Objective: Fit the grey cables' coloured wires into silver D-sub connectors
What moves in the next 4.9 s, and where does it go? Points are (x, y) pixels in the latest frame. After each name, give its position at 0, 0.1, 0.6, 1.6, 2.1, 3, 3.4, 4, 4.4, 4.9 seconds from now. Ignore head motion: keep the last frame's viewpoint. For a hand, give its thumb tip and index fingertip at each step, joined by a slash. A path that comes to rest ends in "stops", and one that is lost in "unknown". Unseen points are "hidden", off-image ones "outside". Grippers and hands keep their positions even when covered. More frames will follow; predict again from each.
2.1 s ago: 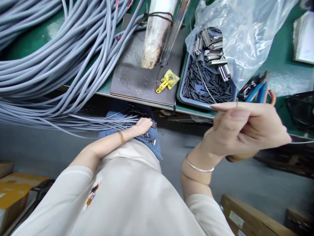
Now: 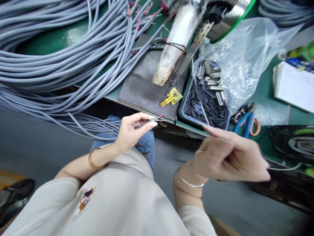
grey cable with coloured wire ends: (155, 119) (159, 115) (163, 114) (162, 121) (156, 117) (158, 117) stops
thin silver solder wire: (203, 110) (198, 107) (182, 94) (181, 90) (179, 94) (180, 93) (174, 99) (175, 96) stops
left hand: (159, 125)/(154, 122) (162, 120)/(159, 119) (168, 119)/(161, 118) (163, 125)/(162, 128) (155, 121)/(158, 119) (156, 120)/(160, 118) (160, 120)/(159, 120) (157, 121)/(159, 120) (160, 119)/(156, 120) (160, 115)/(157, 113)
right hand: (214, 129)/(198, 123) (200, 120)/(188, 118) (177, 117)/(172, 120) (168, 117)/(165, 121) (161, 116)/(160, 119) (161, 117)/(161, 118) (161, 119)/(161, 122) (162, 117)/(160, 119) (160, 117)/(159, 119) (162, 115)/(161, 117)

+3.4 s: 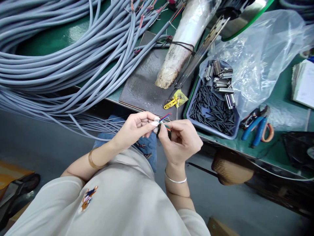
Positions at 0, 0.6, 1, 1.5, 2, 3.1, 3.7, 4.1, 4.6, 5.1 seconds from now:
thin silver solder wire: (178, 102) (180, 100) (180, 97) (180, 98) (180, 97) (180, 96) (180, 96) (179, 99) (185, 105) (177, 102)
left hand: (162, 125)/(161, 124) (159, 126)/(161, 124) (162, 124)/(158, 124) (163, 120)/(159, 117) (162, 121)/(159, 116) (165, 123)/(155, 124) (168, 127)/(157, 122) (162, 125)/(155, 125) (169, 129)/(158, 127) (163, 121)/(152, 121)
right hand: (163, 124)/(164, 127) (164, 122)/(163, 123) (162, 121)/(161, 123) (164, 119)/(163, 121) (164, 119)/(164, 121) (162, 120)/(160, 122) (162, 122)/(161, 126) (178, 120)/(172, 119) (191, 122)/(180, 129) (161, 121)/(159, 124)

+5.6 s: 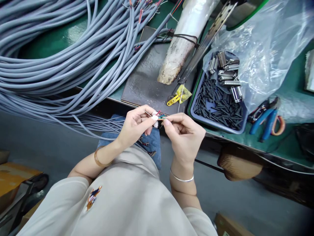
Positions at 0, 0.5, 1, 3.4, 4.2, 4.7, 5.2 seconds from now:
grey cable with coloured wire ends: (158, 116) (157, 115) (158, 115) (156, 123) (132, 104) (141, 107) (159, 115)
silver D-sub connector: hidden hidden hidden hidden (229, 90) (224, 83) (258, 108)
thin silver solder wire: (182, 96) (184, 98) (184, 95) (212, 103) hidden hidden hidden
left hand: (162, 117)/(155, 119) (162, 115)/(154, 116) (163, 116)/(154, 117) (159, 125)/(151, 126) (134, 105)/(129, 107) (145, 110)/(138, 110) (163, 116)/(157, 118)
right hand: (164, 119)/(162, 123) (162, 123)/(160, 126) (169, 119)/(165, 116) (201, 139)/(201, 131) (239, 92)/(242, 97) (224, 91)/(224, 91) (263, 113)/(270, 119)

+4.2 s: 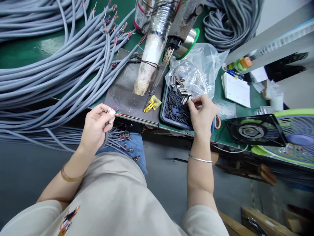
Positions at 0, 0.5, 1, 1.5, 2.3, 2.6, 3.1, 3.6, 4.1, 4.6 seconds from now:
grey cable with coloured wire ends: (114, 113) (122, 115) (138, 121) (138, 121) (142, 112) (142, 111) (143, 108) stops
silver D-sub connector: (185, 100) (182, 95) (199, 111) (160, 118) (148, 111) (149, 110) (150, 107) (149, 109) (149, 108) (149, 106)
thin silver solder wire: hidden hidden hidden (172, 94) (168, 93) (169, 91) stops
left hand: (116, 114)/(111, 115) (126, 117)/(120, 118) (141, 121)/(136, 124) (142, 121)/(135, 123) (146, 113)/(139, 115) (146, 111)/(139, 114) stops
right hand: (191, 101)/(193, 104) (183, 100)/(183, 100) (201, 114)/(206, 118) (163, 122)/(167, 125) (153, 120)/(153, 122) (153, 118)/(154, 121) (153, 115)/(154, 117) (153, 116)/(154, 118) (151, 116)/(153, 117) (151, 114)/(151, 114)

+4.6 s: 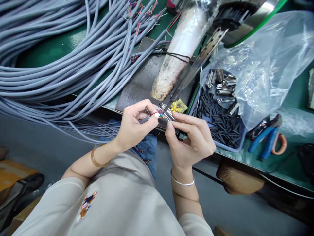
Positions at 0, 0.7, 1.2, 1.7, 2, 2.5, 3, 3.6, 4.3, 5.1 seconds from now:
grey cable with coloured wire ends: (159, 115) (157, 120) (157, 116) (157, 115) (157, 115) (156, 114) (155, 117) (155, 115) (157, 113) (152, 124)
silver D-sub connector: (167, 113) (163, 117) (164, 113) (165, 113) (165, 114) (164, 113) (162, 115) (161, 114) (165, 110) (161, 123)
thin silver solder wire: (200, 93) (198, 94) (199, 93) (198, 93) (198, 93) (198, 92) (199, 92) (199, 91) (200, 91) (198, 103)
left hand: (162, 117)/(155, 120) (160, 124)/(154, 124) (160, 120)/(153, 121) (159, 120)/(153, 121) (158, 119)/(154, 121) (158, 119)/(154, 121) (160, 123)/(152, 122) (163, 119)/(152, 119) (162, 116)/(156, 118) (150, 133)/(155, 124)
right hand: (169, 123)/(169, 124) (169, 123)/(171, 127) (167, 123)/(169, 126) (167, 123)/(169, 125) (167, 123)/(170, 126) (164, 124)/(168, 126) (167, 123)/(169, 126) (166, 124)/(169, 127) (165, 120)/(167, 120) (180, 131)/(180, 130)

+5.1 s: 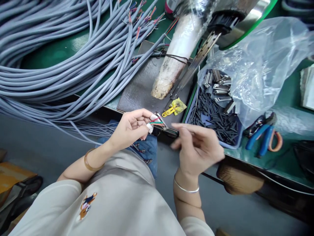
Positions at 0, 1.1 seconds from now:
grey cable with coloured wire ends: (153, 123) (146, 132)
thin silver solder wire: (197, 102) (191, 98)
left hand: (151, 131)/(156, 122) (147, 135)/(145, 134)
right hand: (180, 129)/(179, 127) (162, 133)/(165, 136)

